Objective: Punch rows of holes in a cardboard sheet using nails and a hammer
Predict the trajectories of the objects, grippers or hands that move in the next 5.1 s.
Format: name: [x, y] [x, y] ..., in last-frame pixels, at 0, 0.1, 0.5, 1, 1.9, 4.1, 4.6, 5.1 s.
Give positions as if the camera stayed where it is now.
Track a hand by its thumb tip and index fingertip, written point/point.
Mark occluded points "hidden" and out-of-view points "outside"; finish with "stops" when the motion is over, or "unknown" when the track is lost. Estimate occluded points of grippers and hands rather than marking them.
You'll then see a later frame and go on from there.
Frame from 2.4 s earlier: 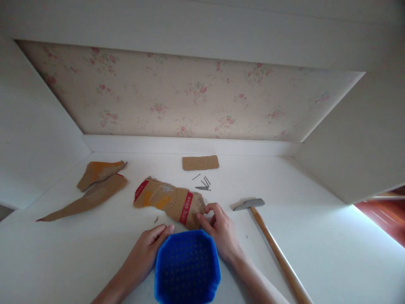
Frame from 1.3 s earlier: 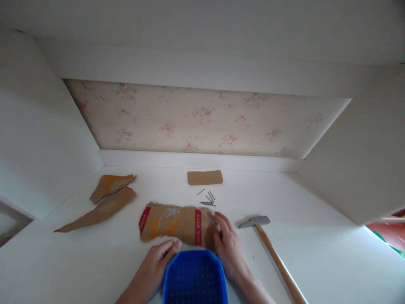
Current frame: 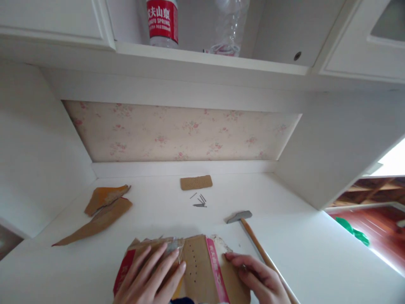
large torn cardboard with red stripes: [184, 270] [186, 268] [190, 271] [183, 270] [180, 269] hidden hidden [118, 227]
perforated rectangular cardboard sheet: [196, 182] [196, 182] [196, 182] [196, 182] [196, 182] [195, 181] [198, 182] [207, 185]
left hand: [160, 281]/[183, 263] [160, 281]/[182, 264] [158, 287]/[179, 268] [208, 292]/[215, 271] [208, 281]/[215, 264] unknown
right hand: [241, 266]/[233, 265] [241, 266]/[233, 265] [238, 270]/[229, 271] [233, 276]/[223, 275] [235, 278]/[223, 274] [203, 175]/[204, 177] [207, 178]/[210, 178] [228, 182]/[226, 184]

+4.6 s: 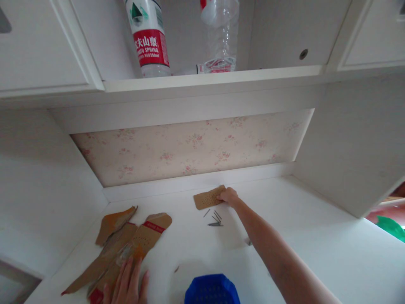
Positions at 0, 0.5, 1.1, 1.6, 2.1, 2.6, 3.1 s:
perforated rectangular cardboard sheet: [209, 198] [219, 207] outside [221, 298] outside stops
steel nail: [218, 215] [218, 215] [218, 215] [218, 215] [218, 215] [218, 214] [225, 208]
right hand: [219, 191]/[222, 190] [243, 202]/[241, 204] [251, 281]/[248, 256] [249, 276]/[250, 259] [230, 220]/[229, 224] [218, 217]/[220, 215] [231, 209]/[229, 212]

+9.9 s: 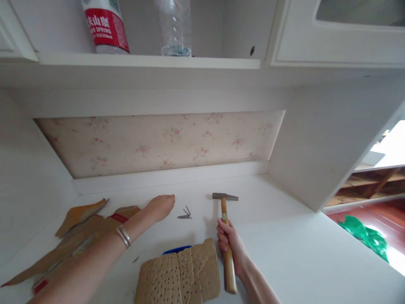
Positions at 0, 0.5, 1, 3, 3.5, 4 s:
perforated rectangular cardboard sheet: [179, 276] [179, 276] [186, 280] [188, 288] stops
steel nail: [173, 196] [179, 245] [184, 254] [183, 263] [181, 267] hidden
left hand: [176, 206]/[175, 204] [180, 246]/[185, 240] [182, 257]/[184, 255] [188, 265]/[191, 275] [188, 266]/[194, 267] [190, 275]/[195, 261]

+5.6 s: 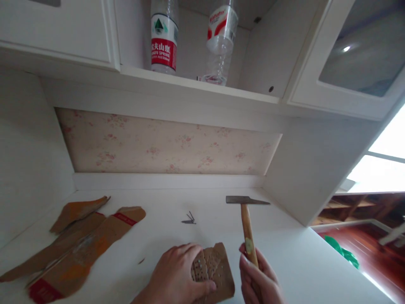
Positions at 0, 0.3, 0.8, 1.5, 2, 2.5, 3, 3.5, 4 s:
perforated rectangular cardboard sheet: [202, 274] [204, 270] [191, 277] [191, 277] [191, 277] [191, 277] [191, 277] [192, 282] [193, 280]
wooden-handled hammer: [249, 241] [239, 238] [236, 236] [237, 240] stops
steel nail: hidden hidden hidden [188, 220] [184, 213] [192, 222] [201, 253] stops
left hand: [212, 290]/[206, 256] [213, 278]/[208, 247] [192, 219]/[191, 222] [191, 223]/[188, 223] [182, 213]/[187, 215] [194, 228]/[194, 233] [204, 253]/[200, 268] [204, 255]/[196, 273] [204, 252]/[195, 273]
right hand: [241, 245]/[238, 244] [231, 227]/[233, 234] stops

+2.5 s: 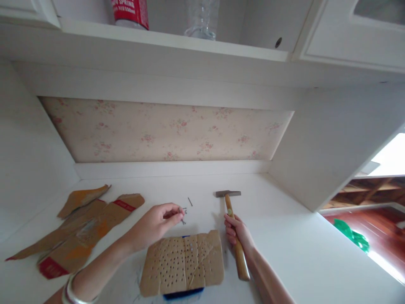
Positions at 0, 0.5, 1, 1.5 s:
steel nail: [183, 210] [190, 241] stops
left hand: [183, 216]/[184, 221] [193, 242]/[188, 255] [193, 243]/[185, 260] [193, 241]/[183, 260]

